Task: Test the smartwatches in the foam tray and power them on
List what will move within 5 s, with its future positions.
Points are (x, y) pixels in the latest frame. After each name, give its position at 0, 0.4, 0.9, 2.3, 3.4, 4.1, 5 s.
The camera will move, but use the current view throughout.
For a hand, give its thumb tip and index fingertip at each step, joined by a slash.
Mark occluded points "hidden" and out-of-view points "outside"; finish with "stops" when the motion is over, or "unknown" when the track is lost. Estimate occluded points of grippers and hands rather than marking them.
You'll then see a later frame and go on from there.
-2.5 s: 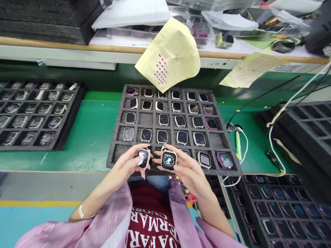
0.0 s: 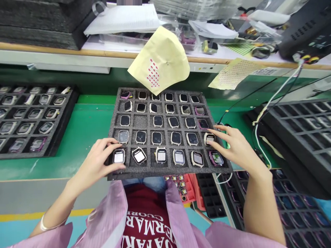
cream-cased smartwatch: (123, 136) (124, 135) (138, 148) (141, 157) (138, 156) (140, 152) (142, 156)
cream-cased smartwatch: (192, 138) (190, 138) (175, 143) (160, 156) (162, 157) (162, 154) (163, 160)
left hand: (122, 160)/(121, 146) (128, 137)/(124, 133) (139, 141)/(146, 134) (148, 163)/(152, 145) (144, 160)/(147, 145) (139, 154)/(145, 139) (145, 159)/(148, 144)
right hand: (208, 140)/(205, 132) (185, 135)/(188, 134) (176, 136)/(171, 131) (163, 160)/(159, 145) (165, 162)/(160, 146) (164, 154)/(159, 138) (172, 150)/(159, 143)

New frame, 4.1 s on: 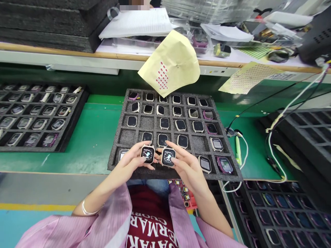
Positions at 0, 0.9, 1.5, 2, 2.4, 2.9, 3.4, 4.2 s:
cream-cased smartwatch: (147, 154) (149, 159) (149, 159) (143, 154) (147, 155) (144, 163) (145, 162) (147, 159)
cream-cased smartwatch: (169, 157) (169, 163) (182, 163) (203, 145) stops
cream-cased smartwatch: (183, 141) (183, 141) (183, 141) (183, 141) (184, 142) (202, 158) (183, 173) (171, 166)
left hand: (146, 156)/(152, 142) (152, 161)/(155, 147) (153, 158)/(155, 149) (148, 160)/(149, 144) (153, 161)/(152, 142) (154, 165)/(148, 145) (156, 166)/(150, 151) (154, 162)/(155, 150)
right hand: (171, 157)/(166, 141) (180, 154)/(166, 146) (183, 174)/(180, 147) (203, 148)/(201, 136) (178, 141)/(185, 140) (184, 154)/(184, 149) (182, 174)/(167, 148) (174, 169)/(164, 151)

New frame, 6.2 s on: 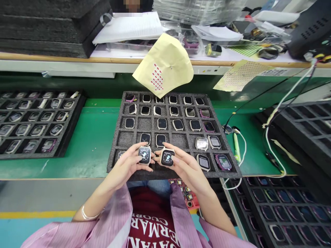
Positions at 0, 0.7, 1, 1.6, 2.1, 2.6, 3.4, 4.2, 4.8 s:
cream-cased smartwatch: (167, 157) (167, 158) (167, 160) (169, 161) (179, 139) stops
cream-cased smartwatch: (161, 140) (161, 140) (161, 140) (161, 140) (161, 140) (160, 140) (160, 152) (161, 159) (162, 159)
left hand: (143, 155)/(149, 143) (145, 159)/(149, 144) (147, 159)/(150, 145) (148, 156)/(150, 148) (145, 161)/(146, 146) (149, 161)/(147, 140) (147, 159)/(145, 142) (148, 162)/(149, 148) (147, 163)/(149, 145)
right hand: (171, 156)/(165, 142) (169, 157)/(165, 142) (172, 155)/(164, 144) (175, 155)/(166, 144) (175, 146)/(173, 132) (156, 141)/(159, 136) (165, 153)/(159, 139) (163, 161)/(158, 146) (163, 161)/(157, 147)

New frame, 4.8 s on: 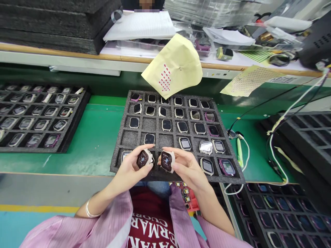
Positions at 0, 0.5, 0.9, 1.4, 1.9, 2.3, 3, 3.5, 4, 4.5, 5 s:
cream-cased smartwatch: (144, 158) (143, 156) (143, 162) (146, 156) (147, 158) (147, 158) (143, 158) (134, 152) (133, 152) (134, 153) (136, 156)
cream-cased smartwatch: (168, 161) (168, 158) (167, 164) (166, 156) (168, 157) (168, 159) (167, 154) (166, 149) (165, 144) (165, 139) (165, 139)
cream-cased smartwatch: (149, 139) (149, 139) (149, 139) (149, 139) (149, 139) (149, 139) (149, 139) (149, 138) (154, 141) (156, 153) (155, 159)
left hand: (152, 164)/(154, 147) (151, 160)/(153, 145) (151, 166)/(152, 147) (145, 159)/(150, 143) (148, 159)/(152, 145) (150, 160)/(153, 146) (147, 159)/(149, 146) (140, 158)/(140, 138) (142, 158)/(141, 140) (143, 156)/(138, 143) (144, 161)/(141, 147)
right hand: (170, 164)/(164, 149) (169, 161)/(164, 147) (169, 166)/(163, 151) (169, 157)/(165, 141) (169, 156)/(166, 142) (175, 152)/(165, 144) (165, 161)/(165, 138) (151, 141)/(151, 138) (148, 140)/(148, 140) (161, 154)/(154, 137) (158, 165)/(152, 148)

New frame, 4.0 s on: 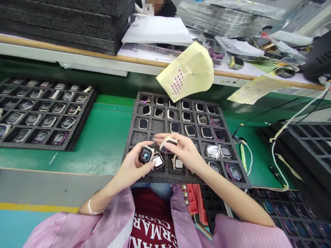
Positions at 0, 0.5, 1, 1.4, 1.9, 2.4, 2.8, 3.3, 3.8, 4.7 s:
cream-cased smartwatch: (146, 154) (147, 155) (150, 158) (148, 160) (149, 161) (148, 158) (148, 163) (150, 157) (153, 158) (152, 159)
cream-cased smartwatch: (169, 145) (172, 156) (171, 163) (170, 162) (169, 161) (170, 162) (170, 163) (171, 158) (174, 160) (174, 162)
left hand: (157, 161)/(153, 143) (157, 159)/(151, 146) (159, 163)/(154, 150) (156, 163)/(155, 152) (158, 164)/(155, 152) (155, 161)/(154, 150) (156, 167)/(155, 152) (155, 161)/(154, 145) (152, 159)/(155, 147) (157, 158)/(156, 149)
right hand: (163, 143)/(161, 143) (177, 158)/(168, 141) (175, 169)/(167, 151) (171, 166)/(166, 150) (170, 167)/(166, 150) (169, 165)/(165, 149) (171, 168)/(166, 151) (174, 159)/(168, 145) (175, 160)/(171, 142) (178, 159)/(171, 144)

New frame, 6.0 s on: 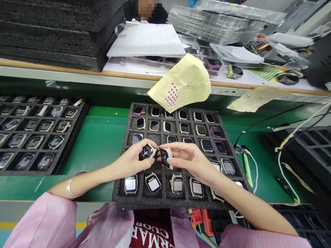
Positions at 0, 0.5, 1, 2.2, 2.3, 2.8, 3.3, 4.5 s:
cream-cased smartwatch: (166, 158) (166, 160) (167, 159) (171, 153) (171, 153) (170, 155) (155, 160) hidden
left hand: (154, 159)/(158, 149) (153, 162)/(158, 152) (154, 159)/(158, 148) (151, 151)/(156, 146) (150, 153)/(156, 146) (153, 159)/(158, 144) (154, 162)/(154, 142) (156, 164)/(163, 144)
right hand: (168, 160)/(161, 146) (167, 164)/(159, 149) (167, 162)/(160, 149) (172, 154)/(165, 139) (172, 155)/(165, 140) (168, 160)/(163, 140) (153, 164)/(150, 150) (173, 142)/(167, 136)

